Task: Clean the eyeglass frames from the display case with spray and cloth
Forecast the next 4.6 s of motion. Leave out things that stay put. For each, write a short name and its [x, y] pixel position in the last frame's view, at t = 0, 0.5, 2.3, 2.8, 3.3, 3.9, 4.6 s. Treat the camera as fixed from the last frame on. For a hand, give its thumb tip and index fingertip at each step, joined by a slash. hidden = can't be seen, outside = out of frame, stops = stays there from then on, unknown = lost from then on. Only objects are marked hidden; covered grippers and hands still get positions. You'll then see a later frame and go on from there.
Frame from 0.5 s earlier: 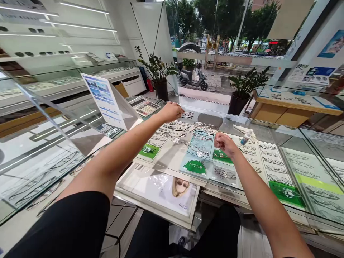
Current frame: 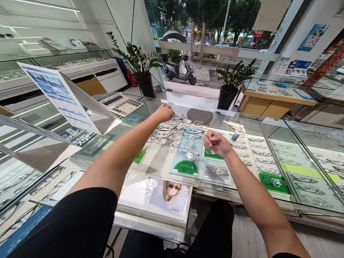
thin metal eyeglass frames: hidden hidden hidden [162, 150] [167, 205] [180, 106] [177, 114]
right hand: [210, 140]/[212, 140] [211, 140]/[214, 140] [213, 136]/[217, 137] [216, 137]/[220, 136] [217, 136]/[221, 136] [214, 133]/[219, 135] [210, 133]/[215, 136]

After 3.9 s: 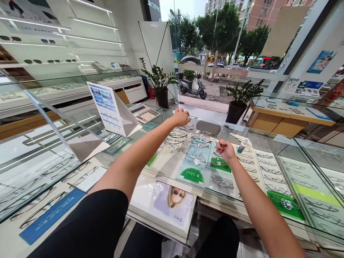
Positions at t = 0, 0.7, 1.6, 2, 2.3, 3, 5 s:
thin metal eyeglass frames: [191, 118] [188, 124] stops
dark-rimmed eyeglass frames: hidden hidden hidden hidden hidden [133, 193] [141, 142]
left hand: [191, 119]/[188, 119] [185, 124]/[184, 124] [147, 143]/[149, 135] [147, 142]/[144, 134] [147, 142]/[144, 134] [135, 139]/[136, 139] [128, 145]/[131, 141]
right hand: [220, 143]/[225, 146] [216, 143]/[221, 146] [136, 192]/[133, 198] [140, 157]/[142, 154] [139, 153]/[143, 149] [139, 191]/[140, 192] unknown

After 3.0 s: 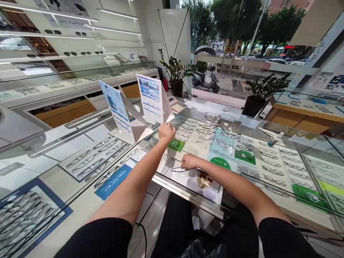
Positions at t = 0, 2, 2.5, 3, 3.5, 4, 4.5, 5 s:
dark-rimmed eyeglass frames: [178, 170] [179, 130] stops
thin wire eyeglass frames: hidden hidden hidden [187, 137] [185, 165] [177, 155] [182, 120] [183, 125]
left hand: [173, 127]/[172, 127] [167, 132]/[168, 128] stops

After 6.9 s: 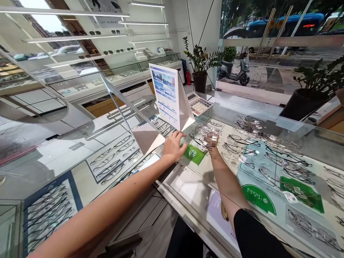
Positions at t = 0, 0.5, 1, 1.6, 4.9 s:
light metal eyeglass frames: hidden hidden [213, 149] [206, 198] [216, 122]

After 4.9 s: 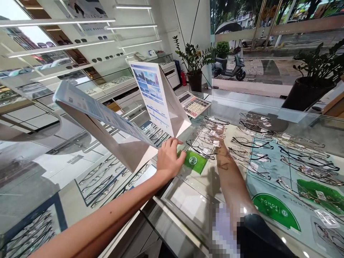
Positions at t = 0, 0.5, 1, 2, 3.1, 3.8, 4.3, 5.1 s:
slim eyeglass frames: hidden hidden [217, 156] [219, 107] [217, 105] [220, 109] hidden hidden

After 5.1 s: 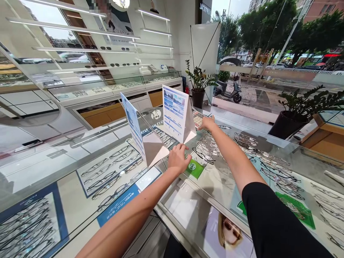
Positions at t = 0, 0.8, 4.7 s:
left hand: [188, 154]/[188, 150] [189, 154]/[188, 150] [281, 198]/[276, 194]
right hand: [196, 130]/[203, 120] [180, 96]/[185, 102] unknown

